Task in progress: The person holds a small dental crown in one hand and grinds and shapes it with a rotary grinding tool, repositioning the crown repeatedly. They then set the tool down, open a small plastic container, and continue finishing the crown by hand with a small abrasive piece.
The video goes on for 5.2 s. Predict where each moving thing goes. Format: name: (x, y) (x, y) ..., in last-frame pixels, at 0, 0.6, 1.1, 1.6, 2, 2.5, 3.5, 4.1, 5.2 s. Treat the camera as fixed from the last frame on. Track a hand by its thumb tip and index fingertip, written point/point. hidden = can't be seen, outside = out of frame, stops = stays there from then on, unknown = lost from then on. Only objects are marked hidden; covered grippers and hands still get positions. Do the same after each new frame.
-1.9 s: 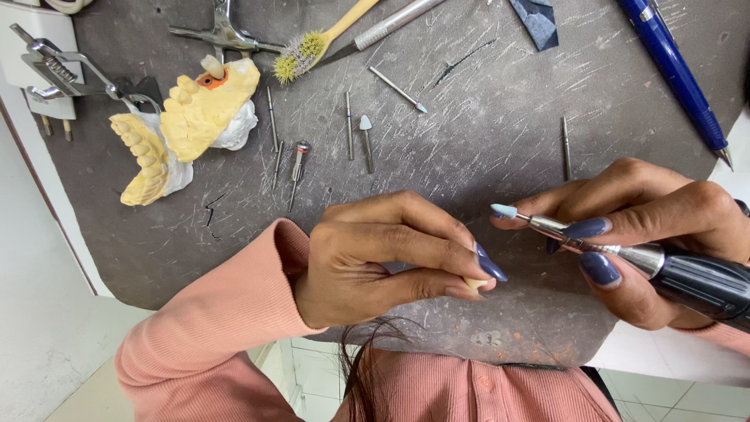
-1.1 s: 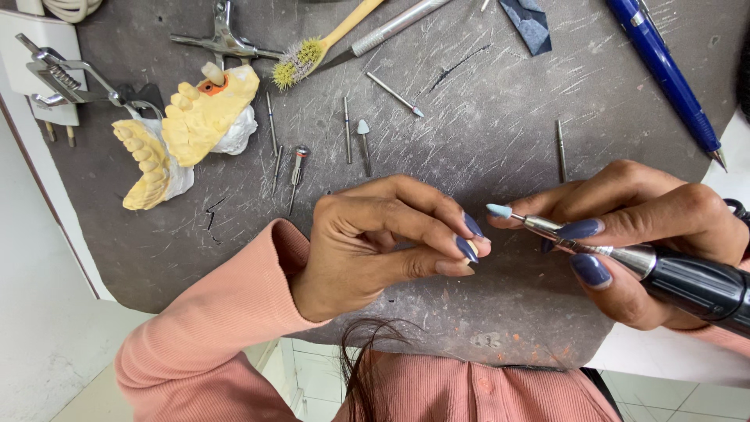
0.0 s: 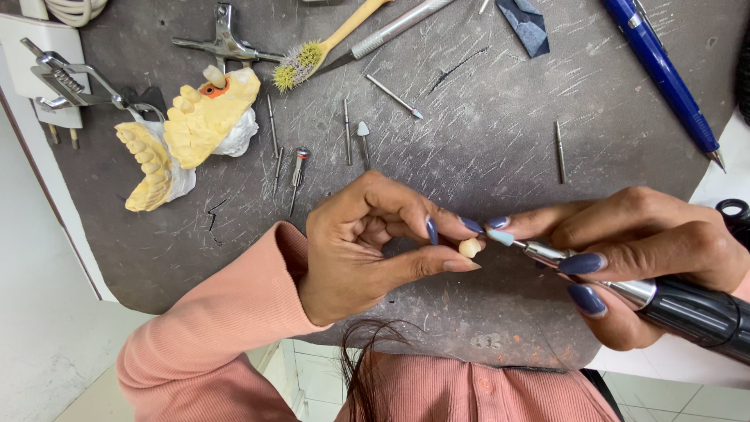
black and silver rotary grinding tool: (647, 295) (631, 297) (627, 299) (627, 296) (629, 306) (629, 310) (630, 305) stops
left hand: (449, 256)/(418, 227) (446, 256)/(402, 231) (448, 256)/(404, 231) (449, 255)/(409, 234) (448, 261)/(404, 242) (446, 265)/(403, 243) (453, 274)/(406, 255) stops
right hand: (580, 281)/(566, 258) (557, 293)/(558, 266) (556, 303)/(552, 279) (549, 287)/(559, 261) (557, 295)/(560, 276) (555, 308)/(555, 287) (550, 284)/(561, 267) (553, 291)/(564, 274) (549, 297)/(557, 284)

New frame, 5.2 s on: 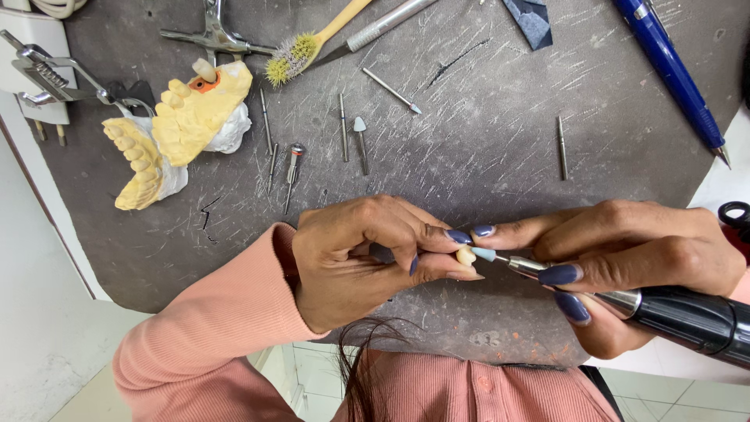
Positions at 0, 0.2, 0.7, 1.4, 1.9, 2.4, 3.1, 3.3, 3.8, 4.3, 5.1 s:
black and silver rotary grinding tool: (635, 305) (633, 314) (630, 302) (630, 310) (661, 285) (641, 319) (637, 314) (633, 318) (634, 313) stops
right hand: (548, 295)/(556, 282) (548, 290)/(549, 286) (547, 269)/(569, 246) (556, 299)/(566, 276) (595, 273)/(590, 246) (562, 306)/(567, 283) (552, 300)/(552, 282) (557, 302)/(567, 281) (555, 299)/(564, 276) (553, 289)/(568, 268) (552, 288)/(550, 269)

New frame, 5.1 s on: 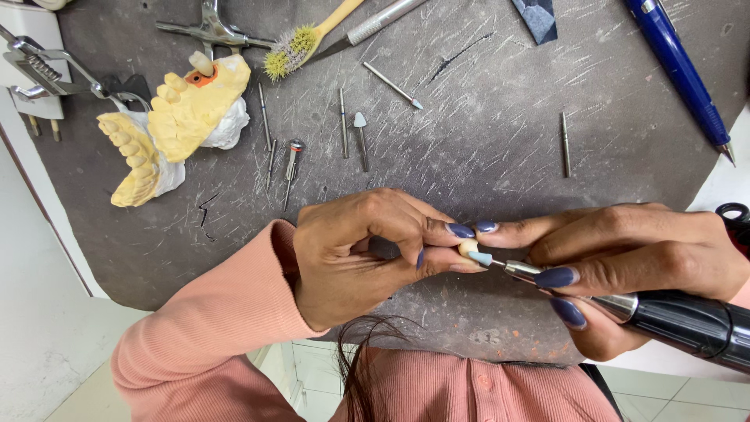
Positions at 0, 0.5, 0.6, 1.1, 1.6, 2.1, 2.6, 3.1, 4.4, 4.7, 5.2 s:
small ivory dental crown: (468, 247) (468, 253) (466, 254) (467, 253) (470, 250) (469, 246) (465, 246) (467, 249) (472, 256) (475, 260) (473, 255)
black and silver rotary grinding tool: (632, 308) (638, 302) (635, 305) (636, 305) (634, 298) (636, 303) (625, 299) (640, 301) (648, 298) (668, 270) (663, 266)
left hand: (458, 268)/(410, 254) (460, 266)/(410, 257) (461, 266)/(412, 257) (459, 266)/(409, 257) (459, 269)/(414, 256) (457, 267)/(414, 255) (459, 267)/(415, 254) (456, 265)/(410, 256) (459, 271)/(418, 262) (451, 269)/(430, 259) (450, 264)/(467, 251)
right hand: (552, 287)/(551, 267) (556, 290)/(572, 263) (559, 292)/(567, 268) (549, 295)/(564, 265) (547, 276)/(562, 257) (552, 283)/(564, 269) (537, 282)/(557, 259) (552, 278)/(569, 262) (543, 259)/(565, 238) (601, 266)/(600, 229) (592, 258)/(602, 223)

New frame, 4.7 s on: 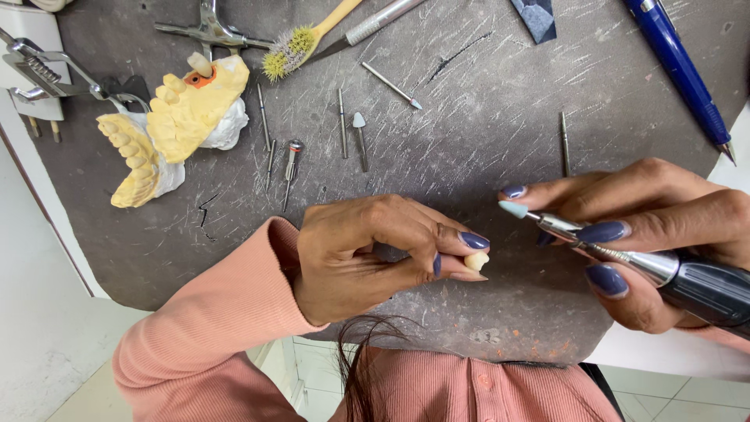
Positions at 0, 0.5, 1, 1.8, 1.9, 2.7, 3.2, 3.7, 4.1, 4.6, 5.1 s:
small ivory dental crown: (476, 260) (474, 254) (473, 249) (471, 247) stops
black and silver rotary grinding tool: (670, 270) (665, 265) (653, 290) (638, 299) (643, 295) (634, 297) (641, 291) (633, 290) (632, 292) (634, 293) (636, 287)
left hand: (452, 268)/(430, 258) (451, 264)/(468, 251) (448, 265)/(423, 248) (448, 264)/(426, 250) (447, 263)/(424, 252) (447, 265)/(426, 254) (446, 264)/(429, 255) (446, 262)/(433, 250) stops
right hand: (602, 265)/(601, 228) (594, 258)/(604, 222) (564, 274)/(586, 252) (548, 272)/(570, 258) (563, 275)/(567, 266) (550, 285)/(557, 261) (558, 271)/(582, 250) (554, 264)/(575, 248) (547, 272)/(565, 252) (554, 275)/(572, 258) (550, 265)/(579, 244)

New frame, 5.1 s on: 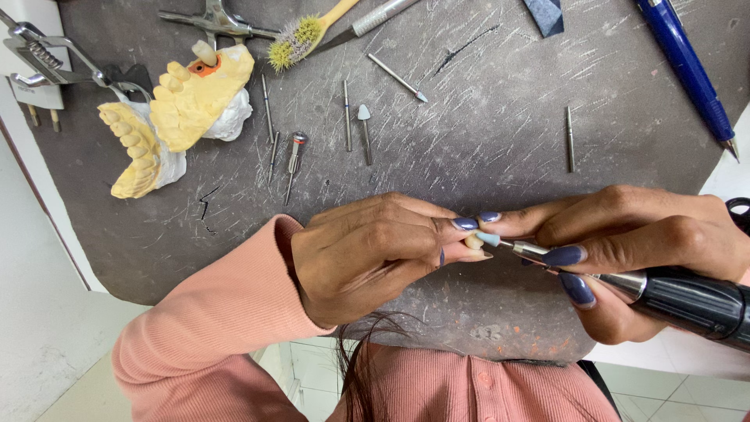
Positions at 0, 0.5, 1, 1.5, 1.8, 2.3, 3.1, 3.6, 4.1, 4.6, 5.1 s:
small ivory dental crown: (473, 240) (476, 238) (482, 256) (484, 262) (482, 266) (465, 251) (465, 242) (467, 216) (465, 200) (474, 212) (470, 246)
black and silver rotary grinding tool: (640, 286) (662, 280) (687, 229) (677, 229) (673, 228) (657, 216) (650, 239) (642, 256) (655, 256) (655, 250) (653, 248)
left hand: (453, 262)/(442, 250) (451, 258)/(436, 247) (461, 264)/(461, 238) (460, 268)/(470, 252) (451, 267)/(459, 238) (444, 241)/(459, 237) (444, 229)/(466, 233) (444, 216)/(467, 208) (440, 200)/(473, 179) (444, 215)/(470, 202) (466, 263)/(464, 230)
right hand: (554, 262)/(584, 242) (555, 271)/(544, 267) (631, 216)/(625, 179) (610, 218)/(628, 176) (605, 224)/(620, 181) (598, 214)/(605, 175) (632, 227)/(596, 219) (657, 264)/(607, 252) (670, 270)/(609, 255) (668, 261)/(603, 249) (661, 258)/(608, 250)

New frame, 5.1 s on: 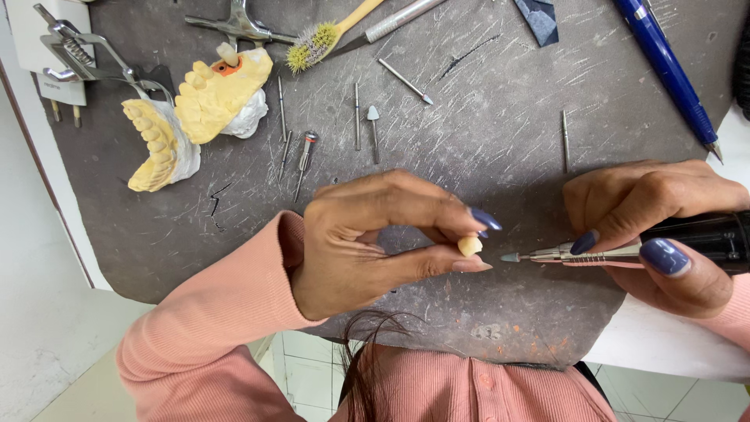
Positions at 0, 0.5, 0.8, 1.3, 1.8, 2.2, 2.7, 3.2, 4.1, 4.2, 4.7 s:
small ivory dental crown: (469, 245) (473, 244) (473, 236) (474, 223) (479, 237) (481, 245) stops
black and silver rotary grinding tool: (642, 247) (652, 250) (711, 217) (661, 266) (654, 275) (651, 274) (654, 278) (651, 278) (639, 275) (642, 278) (646, 272)
left hand: (464, 262)/(462, 228) (477, 263)/(459, 239) (471, 258)/(469, 239) (467, 237)/(435, 203) (463, 245)/(423, 219) (467, 252)/(420, 232) stops
right hand: (650, 255)/(600, 252) (668, 259)/(616, 250) (715, 246)/(662, 208) (577, 277)/(599, 239) (577, 274)/(593, 244) (566, 269)/(577, 242) (564, 266)/(563, 249) (558, 266)/(553, 254) (560, 272)/(571, 245) (555, 269)/(569, 243) (555, 262)/(571, 235)

